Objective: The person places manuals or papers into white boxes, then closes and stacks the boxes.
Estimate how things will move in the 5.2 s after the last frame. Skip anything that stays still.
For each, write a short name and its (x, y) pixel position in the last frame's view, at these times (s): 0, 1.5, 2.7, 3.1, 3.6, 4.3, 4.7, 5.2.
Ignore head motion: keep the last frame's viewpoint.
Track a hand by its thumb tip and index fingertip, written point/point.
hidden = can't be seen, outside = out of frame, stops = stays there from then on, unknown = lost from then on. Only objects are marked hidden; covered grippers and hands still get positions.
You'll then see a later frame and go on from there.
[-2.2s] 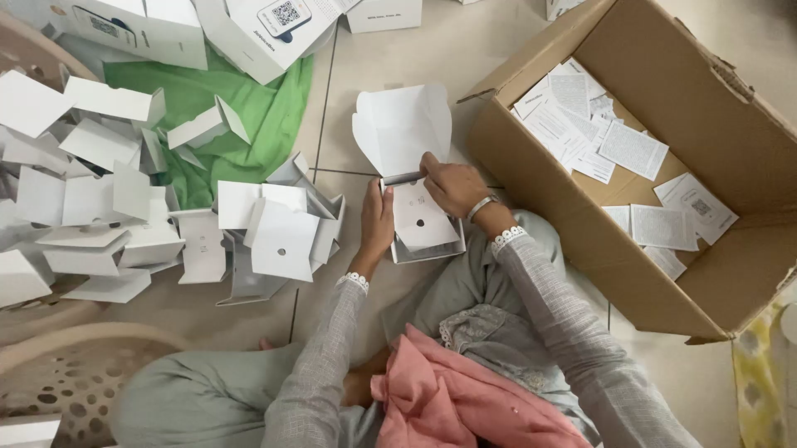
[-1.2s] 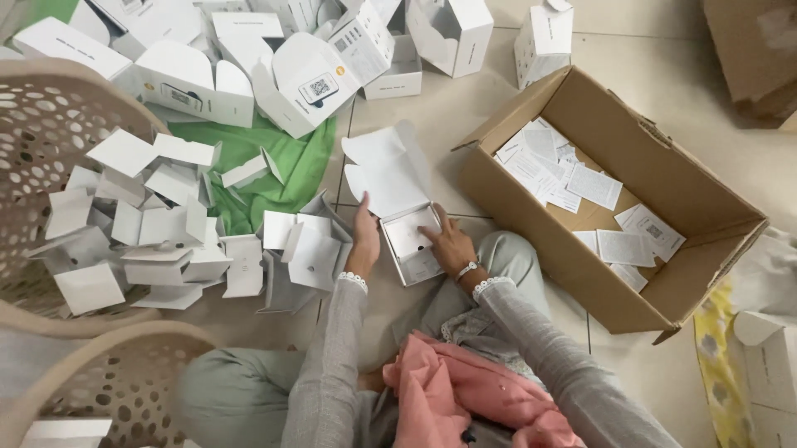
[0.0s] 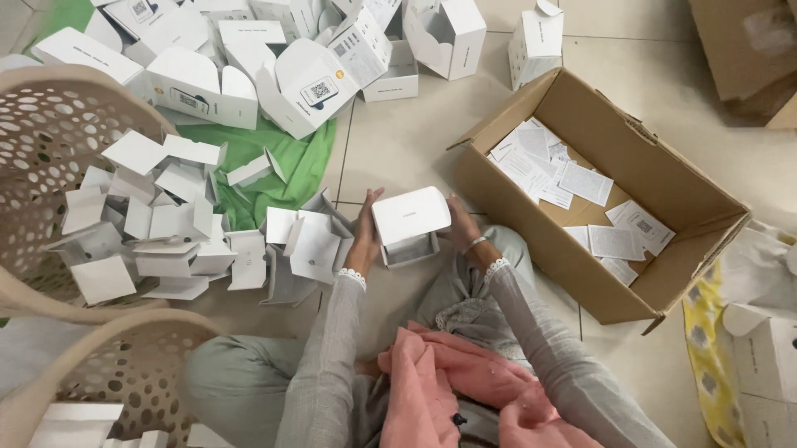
white product box: (411, 227) (415, 206) (527, 172) (760, 282) outside hidden hidden hidden
bunch of white cardboard inserts: (311, 246) (311, 246) (311, 246) (311, 246) (311, 246) (311, 246) (330, 220) (331, 199)
left hand: (367, 191)/(383, 190) (383, 194)/(397, 194) (489, 171)/(483, 153) (699, 257)/(684, 230) (707, 329)/(695, 297) (370, 183)/(354, 172) (332, 231)/(301, 223) (294, 173)/(255, 158)
right hand: (452, 196)/(436, 198) (449, 183)/(435, 186) (575, 203)/(530, 197) (747, 325)/(709, 302) outside (402, 191)/(404, 186) (362, 237)/(371, 203) (373, 202)/(377, 174)

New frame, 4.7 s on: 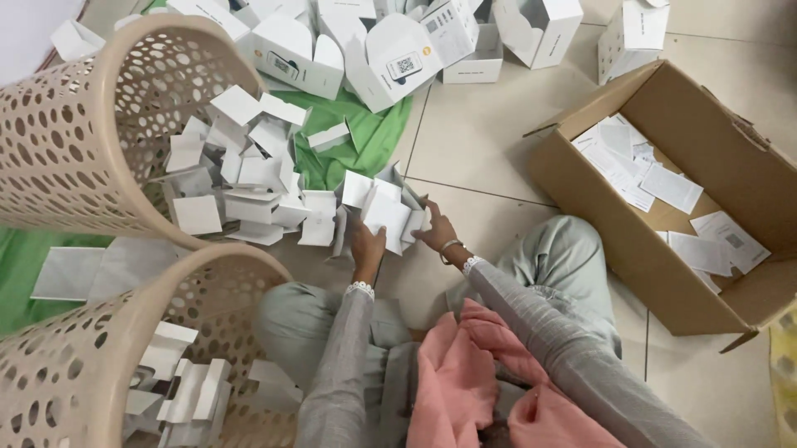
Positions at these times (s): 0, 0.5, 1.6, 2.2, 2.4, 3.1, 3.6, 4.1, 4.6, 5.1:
white product box: (448, 30) (448, 30) (444, 12) (423, 165) (440, 200) (453, 177) (445, 211) (429, 215) stops
bunch of white cardboard inserts: (384, 214) (388, 194) hidden (360, 202) stops
left hand: (384, 225)/(355, 214) (356, 165)/(324, 148) (455, 54)/outside (398, 83)/(416, 96) (396, 128)/(411, 133) (381, 125)/(407, 133) (411, 132)/(414, 138) (608, 171)/(609, 177) (623, 194)/(592, 197) (603, 195)/(588, 205)
right hand: (412, 234)/(424, 201) (428, 199)/(434, 173) (471, 235)/(466, 176) (495, 188)/(485, 187) (567, 163)/(536, 160) (485, 233)/(484, 237) (461, 244)/(458, 258) (660, 200)/(654, 197) (662, 266)/(671, 217) (634, 235)/(635, 222)

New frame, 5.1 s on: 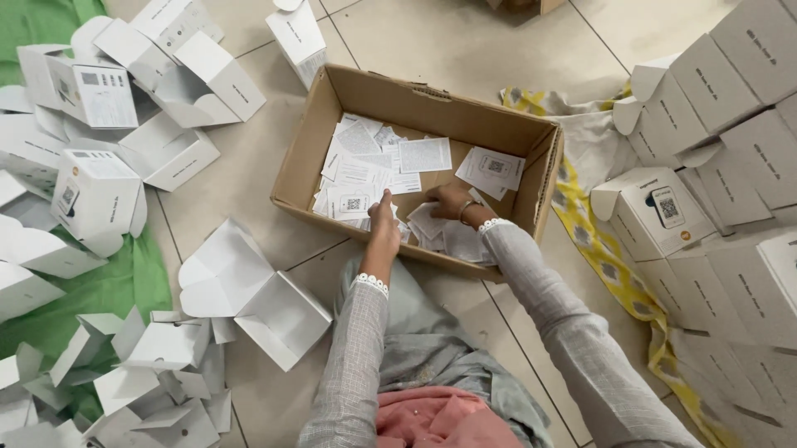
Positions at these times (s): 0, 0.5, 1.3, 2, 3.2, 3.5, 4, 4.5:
white booklet with round logo: hidden (400, 194) (384, 191) (384, 186) (383, 187) (381, 187) (366, 185) (369, 173)
white booklet with round logo: hidden hidden (426, 172) (425, 210) (425, 210) (425, 210) hidden hidden
white QR code card: (493, 167) (493, 167) (493, 167) (497, 171) (422, 154) (407, 187) (395, 180) (393, 177)
left hand: (387, 190)/(386, 199) (395, 192)/(397, 191) (377, 195)/(380, 191) (375, 196)/(377, 189) (375, 197)/(376, 193) (381, 189)/(388, 188) (370, 199)/(373, 183) (369, 197)/(370, 182)
right hand: (433, 214)/(427, 200) (418, 199)/(414, 193) (436, 171)/(437, 179) (466, 193)/(506, 158) (436, 148)/(437, 150) (409, 178)/(408, 171) (389, 220)/(394, 210) (401, 233)/(397, 225)

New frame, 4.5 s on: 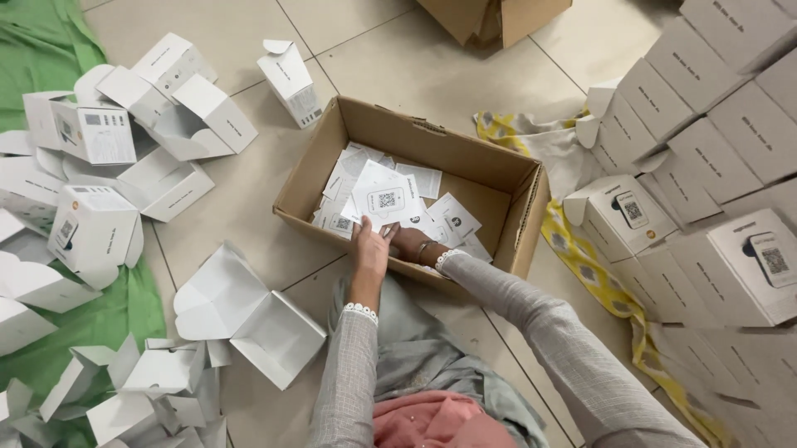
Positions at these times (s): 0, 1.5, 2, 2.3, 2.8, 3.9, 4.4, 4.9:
white QR code card: (387, 199) (239, 349) (288, 322) (288, 322) (288, 322) (288, 322) (288, 322) hidden
folded white slotted insert: hidden hidden hidden hidden hidden outside (234, 447) (235, 374)
left hand: (367, 216)/(367, 203) (169, 387)/(177, 374) (210, 343)/(203, 338) (141, 421)/(143, 412) outside outside (227, 418)/(227, 405) outside/(200, 429)
right hand: (397, 252)/(392, 244) (289, 318)/(295, 312) (287, 320)/(289, 297) (241, 358)/(238, 341) outside outside (283, 399)/(276, 364) (261, 325)/(250, 320)

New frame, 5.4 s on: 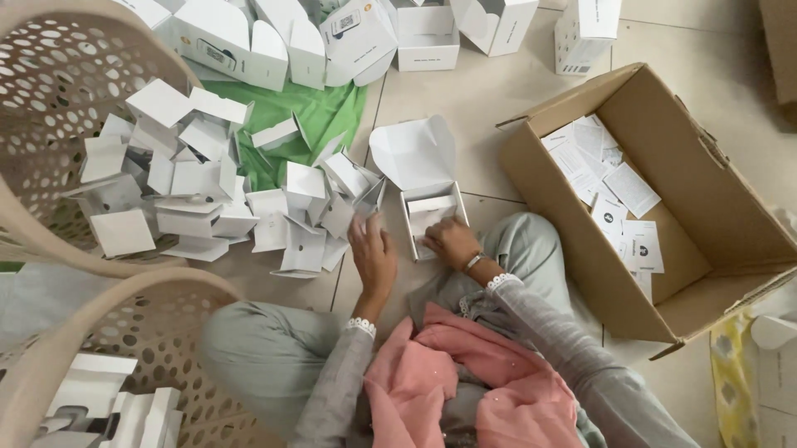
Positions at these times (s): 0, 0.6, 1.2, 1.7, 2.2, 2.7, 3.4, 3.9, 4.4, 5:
white cardboard insert with hole: (350, 178) (367, 159) (456, 246) (437, 227) (427, 224) (429, 231) (431, 232) (429, 234) (428, 234) (433, 228)
left hand: (383, 232)/(379, 213) (374, 204)/(366, 179) (432, 278)/(445, 258) (438, 190)/(435, 181) (396, 181)/(400, 184) (407, 190)/(405, 192) (416, 197)/(417, 195) (413, 202)/(417, 197) (414, 210)/(418, 204) (439, 244)/(429, 194)
right hand: (422, 243)/(429, 239) (472, 170)/(447, 172) (466, 220)/(473, 224) (444, 216)/(442, 205) (446, 199)/(433, 187) (448, 202)/(429, 195) (442, 199)/(429, 192) (436, 197)/(427, 191) (425, 196)/(424, 187) (434, 197)/(428, 186)

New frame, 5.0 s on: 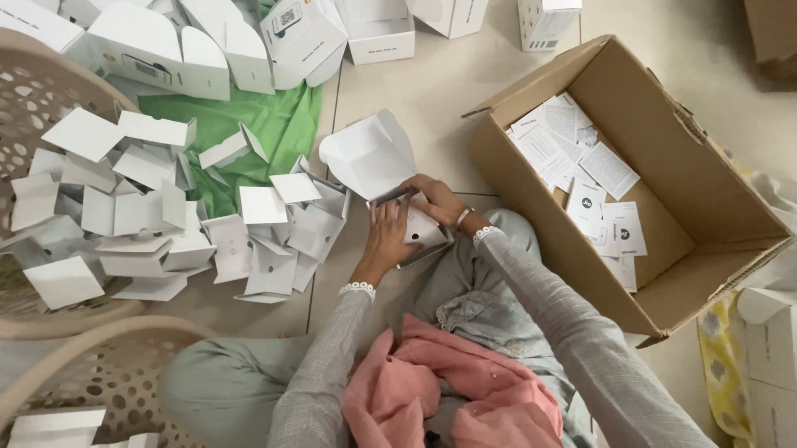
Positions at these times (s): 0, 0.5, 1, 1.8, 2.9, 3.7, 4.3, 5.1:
white product box: (398, 209) (404, 209) (406, 205) (418, 201) (422, 218) (407, 232) (402, 221) (405, 220)
left hand: (423, 246)/(407, 194) (413, 247)/(408, 205) (400, 217)/(372, 193) (361, 182)/(370, 174) (360, 190)/(378, 196) (382, 217)/(370, 202) (367, 215)/(381, 210) (380, 200)/(380, 191)
right hand: (413, 197)/(406, 186) (413, 200)/(407, 190) (419, 241)/(421, 185) (470, 208)/(468, 201) (476, 197)/(464, 194) (427, 213)/(428, 195) (420, 190)/(417, 187) (427, 175)/(424, 178)

